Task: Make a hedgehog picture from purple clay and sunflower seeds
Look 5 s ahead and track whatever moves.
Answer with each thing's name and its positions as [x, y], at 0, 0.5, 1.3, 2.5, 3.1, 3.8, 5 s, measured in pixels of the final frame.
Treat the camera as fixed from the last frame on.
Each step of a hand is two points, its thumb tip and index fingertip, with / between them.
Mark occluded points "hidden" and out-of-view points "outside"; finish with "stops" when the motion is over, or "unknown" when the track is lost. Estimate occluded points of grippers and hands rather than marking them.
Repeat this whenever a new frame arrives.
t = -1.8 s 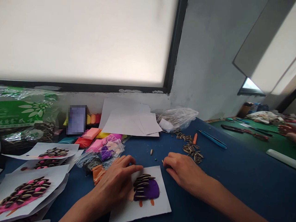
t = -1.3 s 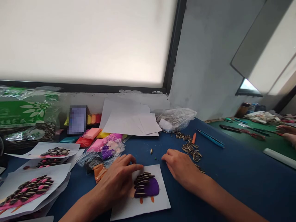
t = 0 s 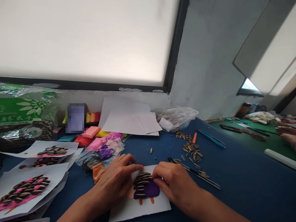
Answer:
right hand: [156, 178]/[153, 183] [155, 175]/[158, 187] [156, 179]/[155, 182] [184, 151]/[177, 146] [182, 149]/[175, 144] [184, 152]/[179, 155] [172, 164]/[171, 167]

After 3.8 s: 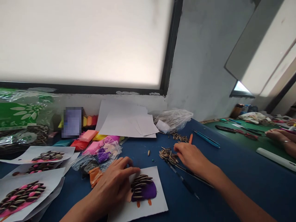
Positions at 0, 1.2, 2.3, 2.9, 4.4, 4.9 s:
striped sunflower seed: hidden [163, 167] [151, 181] [148, 182] stops
right hand: [180, 153]/[176, 156] [169, 165]/[168, 168] [156, 180]/[154, 186] [152, 181]/[151, 190] [168, 158]/[165, 162] [166, 158]/[160, 159]

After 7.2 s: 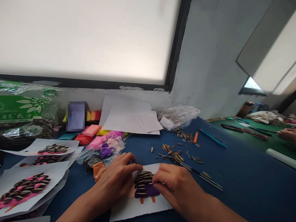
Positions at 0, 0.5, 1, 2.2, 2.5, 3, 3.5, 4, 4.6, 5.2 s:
striped sunflower seed: hidden hidden hidden [160, 154] [159, 155] [162, 159] [156, 181] [152, 183] stops
right hand: [155, 183]/[153, 188] [152, 183]/[150, 192] [154, 187]/[152, 193] [164, 154]/[161, 157] [163, 155]/[160, 159] [164, 159]/[162, 162] [160, 180]/[159, 186] [158, 181]/[155, 187] [160, 183]/[158, 190] [159, 183]/[157, 190]

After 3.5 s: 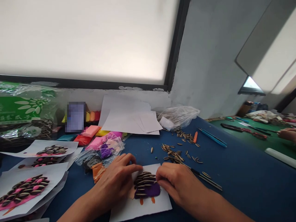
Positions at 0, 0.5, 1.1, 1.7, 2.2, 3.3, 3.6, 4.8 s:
striped sunflower seed: hidden hidden hidden hidden [165, 161] [151, 190] [150, 191] hidden
right hand: [160, 180]/[159, 187] [158, 182]/[154, 187] [160, 183]/[158, 191] [158, 183]/[157, 191] [169, 160]/[165, 163] [157, 188]/[151, 194] [157, 189]/[151, 196] [156, 190]/[153, 197]

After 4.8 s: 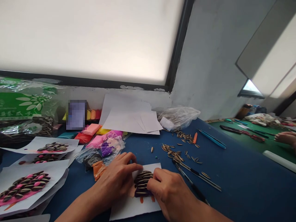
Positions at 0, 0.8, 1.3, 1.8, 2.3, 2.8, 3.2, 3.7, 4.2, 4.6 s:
right hand: [155, 189]/[153, 196] [177, 155]/[172, 158] [173, 151]/[168, 153] [172, 150]/[168, 151] [169, 153]/[163, 153] [173, 152]/[165, 150] [171, 159]/[168, 162] [171, 160]/[168, 166] [169, 154]/[164, 158] [165, 163]/[163, 164]

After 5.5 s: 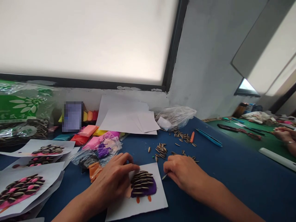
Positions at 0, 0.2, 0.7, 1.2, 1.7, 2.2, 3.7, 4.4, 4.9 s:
striped sunflower seed: [165, 176] [164, 179] [165, 176] [155, 185] [151, 186] stops
striped sunflower seed: hidden hidden hidden hidden hidden hidden hidden [159, 157] [165, 163]
clear pen with black cap: hidden hidden hidden [194, 172] [194, 172] [194, 172] hidden [180, 189] [181, 189]
right hand: [171, 172]/[169, 180] [175, 172]/[167, 176] [170, 174]/[169, 180] [159, 183]/[158, 192] [156, 184]/[155, 193] [154, 182]/[154, 191] [169, 159]/[167, 164] [164, 156]/[162, 160] [169, 163]/[168, 168]

